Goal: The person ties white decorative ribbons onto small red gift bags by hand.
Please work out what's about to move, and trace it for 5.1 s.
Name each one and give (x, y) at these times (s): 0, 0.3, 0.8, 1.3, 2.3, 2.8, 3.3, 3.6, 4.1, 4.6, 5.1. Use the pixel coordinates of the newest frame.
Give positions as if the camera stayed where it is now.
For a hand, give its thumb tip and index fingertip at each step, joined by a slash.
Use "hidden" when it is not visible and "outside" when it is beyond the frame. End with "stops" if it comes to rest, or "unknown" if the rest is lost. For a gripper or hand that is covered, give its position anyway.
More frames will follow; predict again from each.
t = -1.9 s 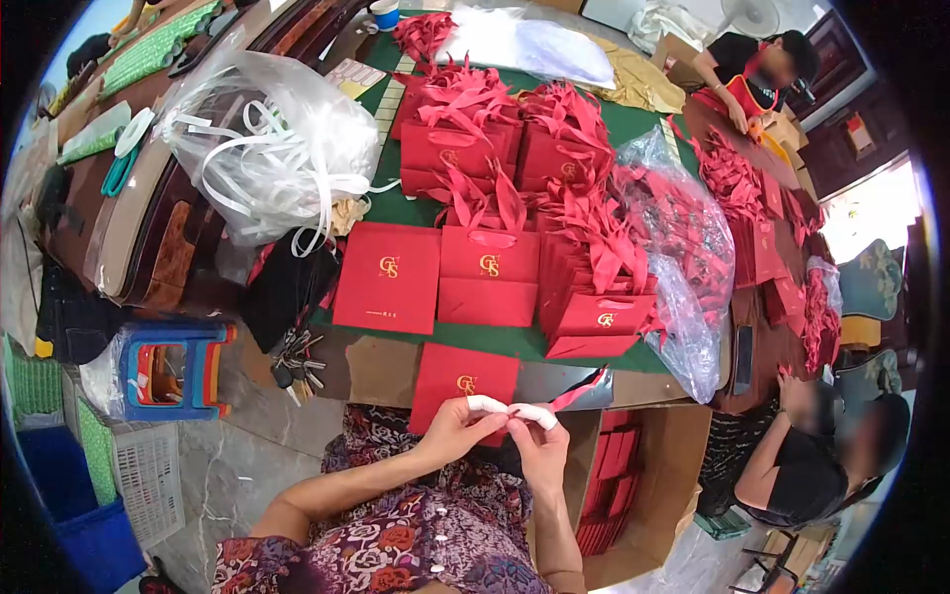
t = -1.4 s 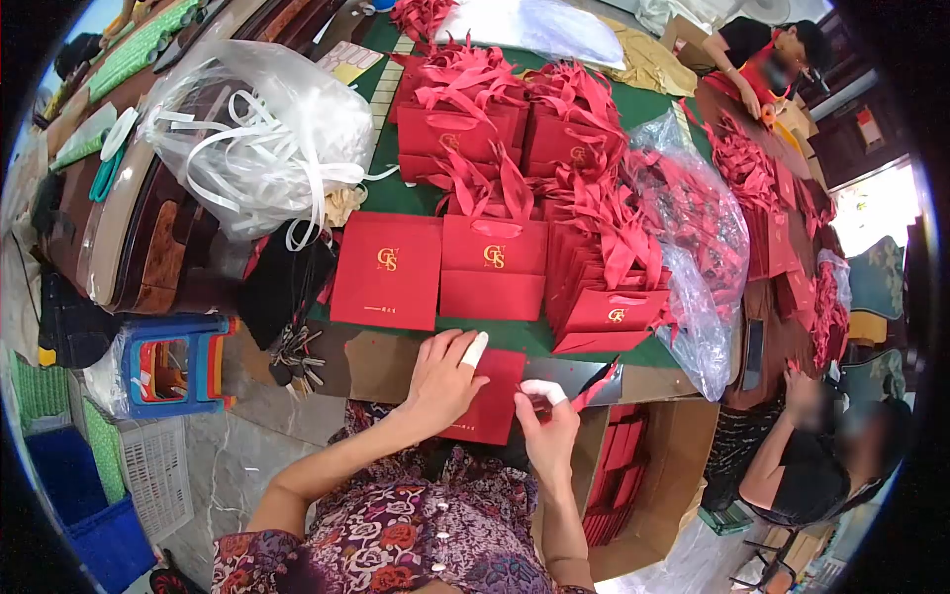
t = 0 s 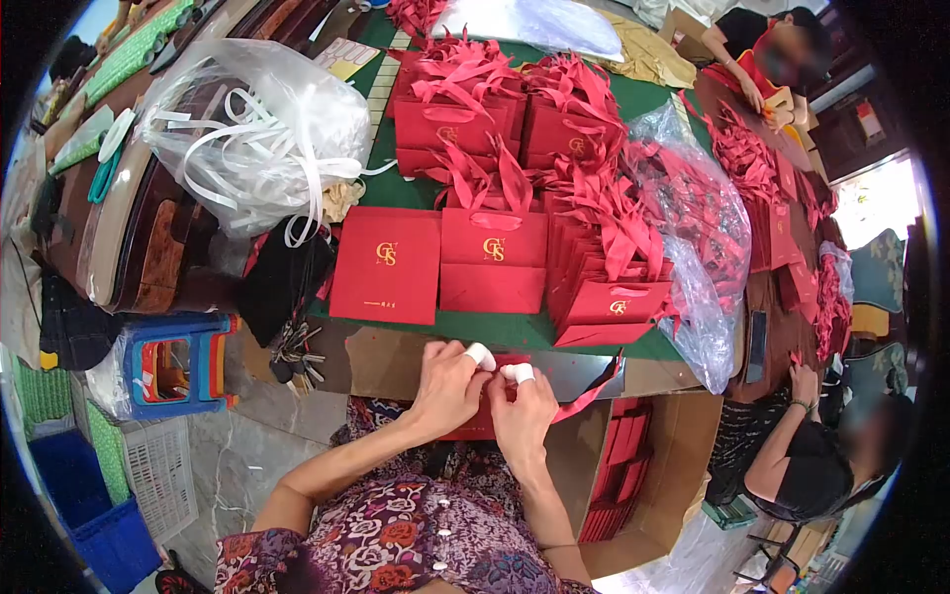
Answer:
red paper gift bag with gold logo: (478, 401) (476, 401) (477, 401) (474, 402) (477, 396) (455, 389) (462, 396) (464, 399) (466, 400) (468, 400) (475, 414)
red ribbon handle: (576, 402) (582, 400) (589, 401) (542, 419) (552, 384) (526, 379) (528, 381) (517, 387) (526, 404) (478, 399) (482, 405)
left hand: (483, 373)/(487, 365) (481, 370)/(483, 362) (493, 384)/(492, 369) (487, 393)/(495, 388) (477, 371)/(478, 345) (433, 363)/(438, 335) (438, 368)/(442, 354) (438, 367)/(442, 359) (445, 371)/(450, 365) (455, 386)/(456, 365) (457, 399)/(463, 387)
right hand: (501, 377)/(508, 376) (503, 379)/(513, 374) (520, 374)/(521, 366) (502, 381)/(501, 374) (618, 371)/(623, 371) (470, 375)/(476, 365) (466, 375)/(472, 367) (460, 380)/(466, 371) (460, 378)/(465, 372) (481, 369)/(485, 357) (473, 378)/(478, 376)

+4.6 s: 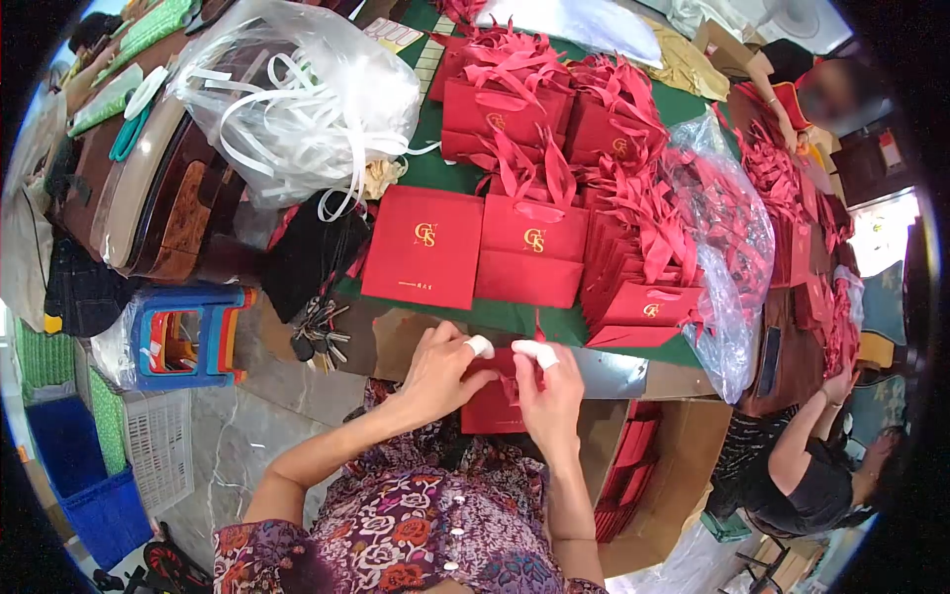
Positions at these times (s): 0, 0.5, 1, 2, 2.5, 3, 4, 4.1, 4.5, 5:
red paper gift bag with gold logo: (497, 391) (502, 405) (505, 409) hidden hidden hidden (489, 457) (490, 455) (487, 444) (494, 401)
red ribbon handle: (511, 389) (511, 396) (510, 362) hidden hidden hidden (536, 354) (536, 352) (538, 340) (507, 327)
left hand: (485, 375)/(488, 354) (486, 389)/(494, 377) (485, 382)/(487, 370) (527, 375)/(520, 370) unknown
right hand: (516, 359)/(521, 347) (505, 368)/(509, 367) (543, 337)/(537, 334) (535, 368)/(529, 352) unknown

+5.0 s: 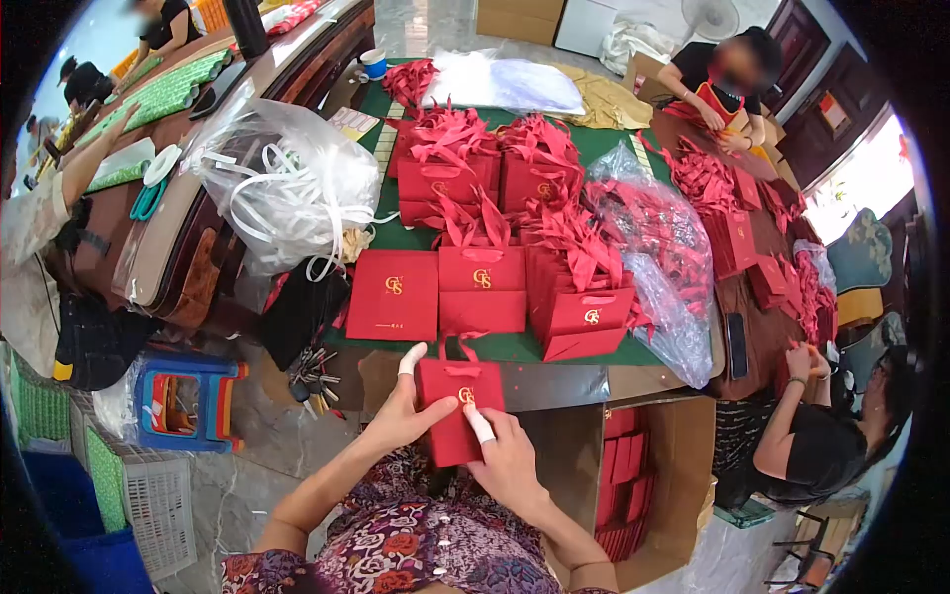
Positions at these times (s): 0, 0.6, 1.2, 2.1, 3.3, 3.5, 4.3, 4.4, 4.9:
red paper gift bag with gold logo: (463, 408) (490, 394) (480, 388) (481, 383) (487, 382) (489, 385) (493, 393) (492, 390) (500, 401)
red ribbon handle: (465, 345) (463, 330) (472, 317) (471, 313) (469, 314) (471, 316) (478, 326) (479, 325) (485, 340)
red ribbon handle: hidden hidden hidden (640, 332) (565, 375) (572, 369) (572, 375) (573, 375) (580, 371)
left hand: (451, 404)/(423, 346) (476, 452)/(490, 397) (454, 435)/(479, 392) (479, 420)/(492, 393) (492, 380)/(489, 346) (487, 376)/(486, 341) (490, 378)/(499, 361) (491, 376)/(498, 359) (506, 394)/(503, 380)
right hand: (464, 454)/(474, 408) (504, 424)/(501, 413) (647, 347)/(655, 342) (636, 354)/(642, 348) (541, 391)/(542, 379) (527, 380)/(527, 367) (508, 370)/(516, 369) (508, 369)/(515, 367) (517, 372)/(518, 369)

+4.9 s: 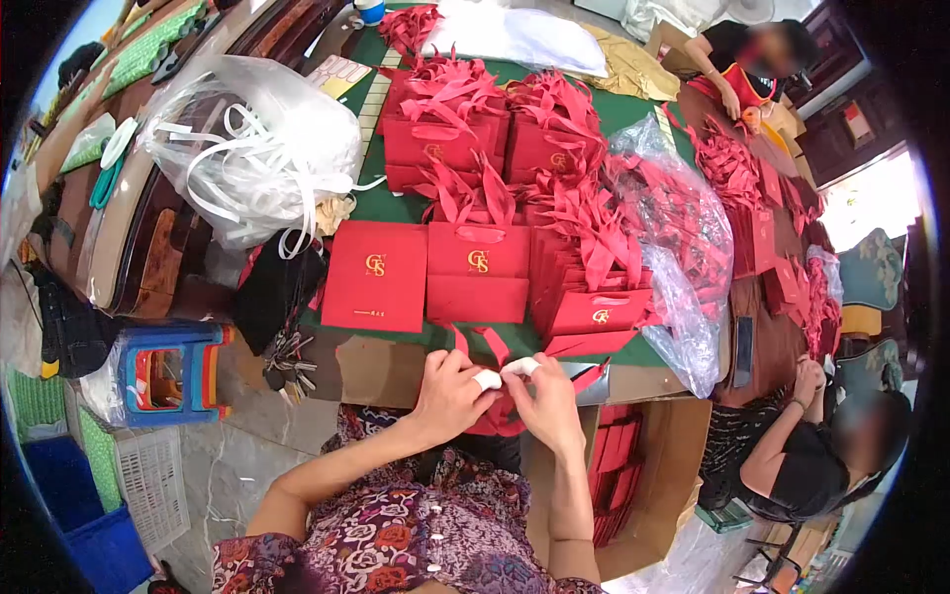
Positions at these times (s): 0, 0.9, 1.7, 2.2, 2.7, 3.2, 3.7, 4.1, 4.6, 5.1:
red paper gift bag with gold logo: (490, 405) (487, 410) (460, 395) (453, 400) (456, 402) (462, 405) (472, 403) (475, 401) (468, 404) (470, 415)
red ribbon handle: (478, 336) (477, 347) (464, 321) (469, 323) (473, 326) (475, 326) (477, 328) (477, 326) (473, 325) (473, 344)
red ribbon handle: (582, 382) (579, 399) (536, 410) (520, 385) (521, 388) (527, 387) (531, 381) (528, 382) (487, 387) (485, 401)
left hand: (497, 397)/(495, 383) (488, 401)/(487, 391) (435, 379)/(431, 355) (437, 377)/(437, 346) (442, 375)/(441, 360) (446, 378)/(446, 369) (447, 383)/(449, 372) (454, 381)/(449, 370) (453, 387)/(445, 370) (455, 404)/(455, 396)
right hand: (511, 376)/(513, 372) (513, 361)/(513, 360) (593, 380)/(597, 382) (465, 380)/(466, 367) (458, 383)/(466, 378) (457, 383)/(467, 382) (459, 385)/(465, 385) (462, 386)/(466, 381) (482, 386)/(488, 373) (470, 386)/(470, 382)

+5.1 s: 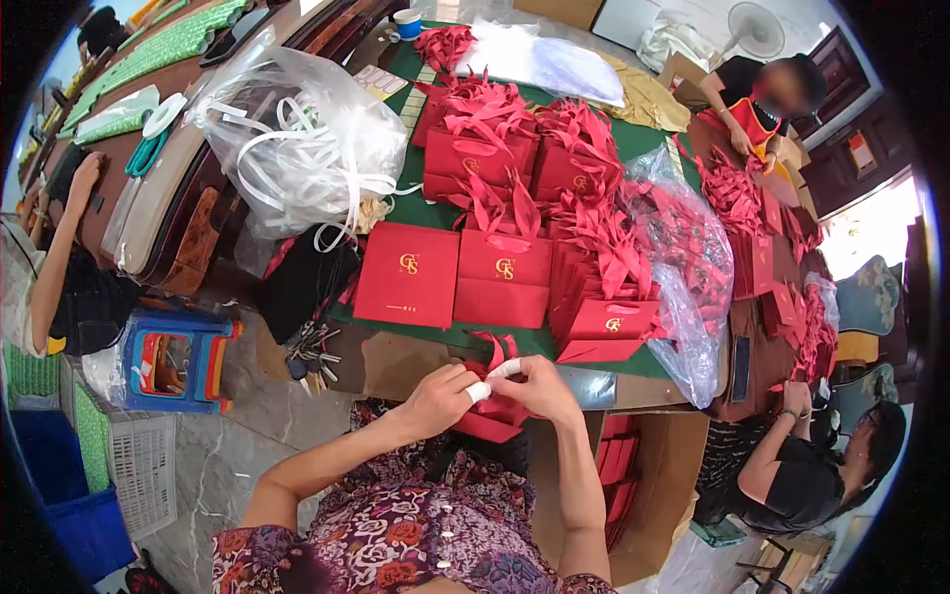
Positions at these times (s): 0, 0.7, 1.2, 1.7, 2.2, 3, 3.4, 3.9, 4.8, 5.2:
red paper gift bag with gold logo: (491, 410) (485, 417) (486, 416) (489, 417) (491, 409) (457, 448) (465, 464) (503, 305) (508, 280) (508, 280)
red ribbon handle: (497, 343) (497, 348) (498, 345) (501, 346) (506, 357) (501, 371) (483, 367) (518, 209) hidden hidden
red ribbon handle: (505, 398) (521, 400) (505, 387) (505, 392) (506, 391) (476, 396) (478, 401) (521, 240) (525, 254) (525, 254)
left hand: (477, 399)/(479, 391) (484, 373)/(476, 366) (493, 378)/(488, 371) (495, 383)/(489, 376) (481, 404)/(475, 358) (451, 445)/(446, 401) (459, 458)/(454, 414) (499, 304)/(462, 256) (428, 325)/(405, 278) (384, 331)/(349, 295)
right hand: (492, 383)/(491, 380) (540, 356)/(538, 351) (512, 371)/(515, 364) (512, 374)/(511, 365) (535, 369)/(532, 369) (532, 376)/(509, 396) (472, 382)/(460, 395) (514, 240)/(531, 226) (495, 307)/(514, 276) (460, 322)/(469, 315)

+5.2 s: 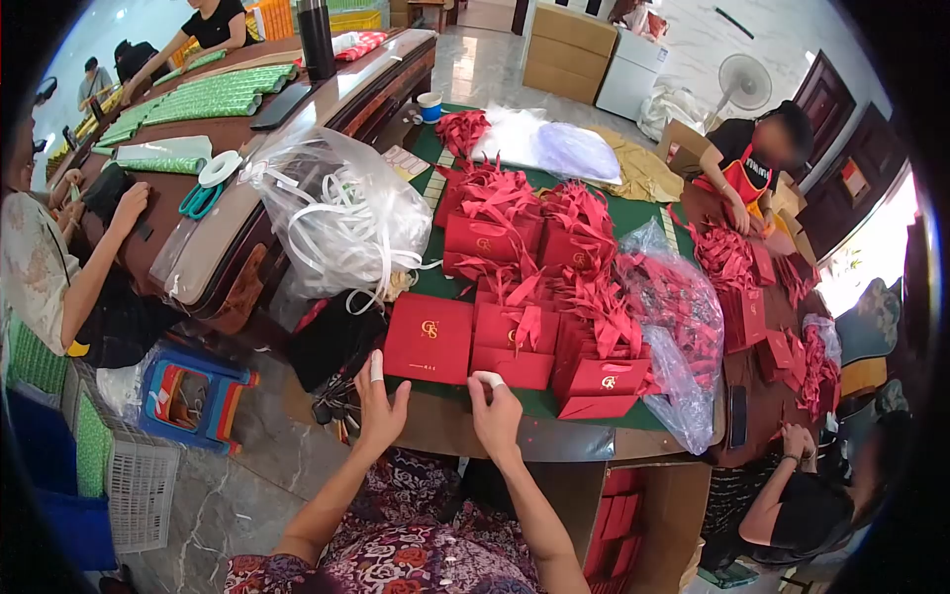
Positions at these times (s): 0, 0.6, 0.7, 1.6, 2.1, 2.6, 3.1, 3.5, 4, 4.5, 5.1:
red paper gift bag with gold logo: (429, 339) (436, 406) (442, 434) (468, 445) (479, 431) (479, 431) (479, 431) (479, 431) (490, 435) (493, 440) (494, 442)
red ribbon handle: hidden hidden hidden (649, 383) (646, 412) (527, 473) (495, 474) (503, 481) (495, 475) (491, 471) (491, 481)
left hand: (405, 386)/(377, 352) (394, 407)/(369, 374) (407, 424)/(384, 387) (433, 433)/(429, 400) (440, 424)/(432, 393) (501, 458)/(516, 468) (498, 436)/(514, 438) (501, 452)/(498, 433) (494, 421)/(491, 387) (494, 421)/(498, 400) (492, 421)/(501, 411)
right hand: (473, 380)/(480, 374) (478, 444)/(479, 443) (484, 470)/(484, 468) (644, 395)/(656, 378) (640, 439)/(651, 422) (529, 468)/(530, 453) (498, 502)/(495, 482) (512, 456)/(513, 443) (521, 434)/(522, 426) (511, 417)/(514, 412) (508, 419)/(519, 416)

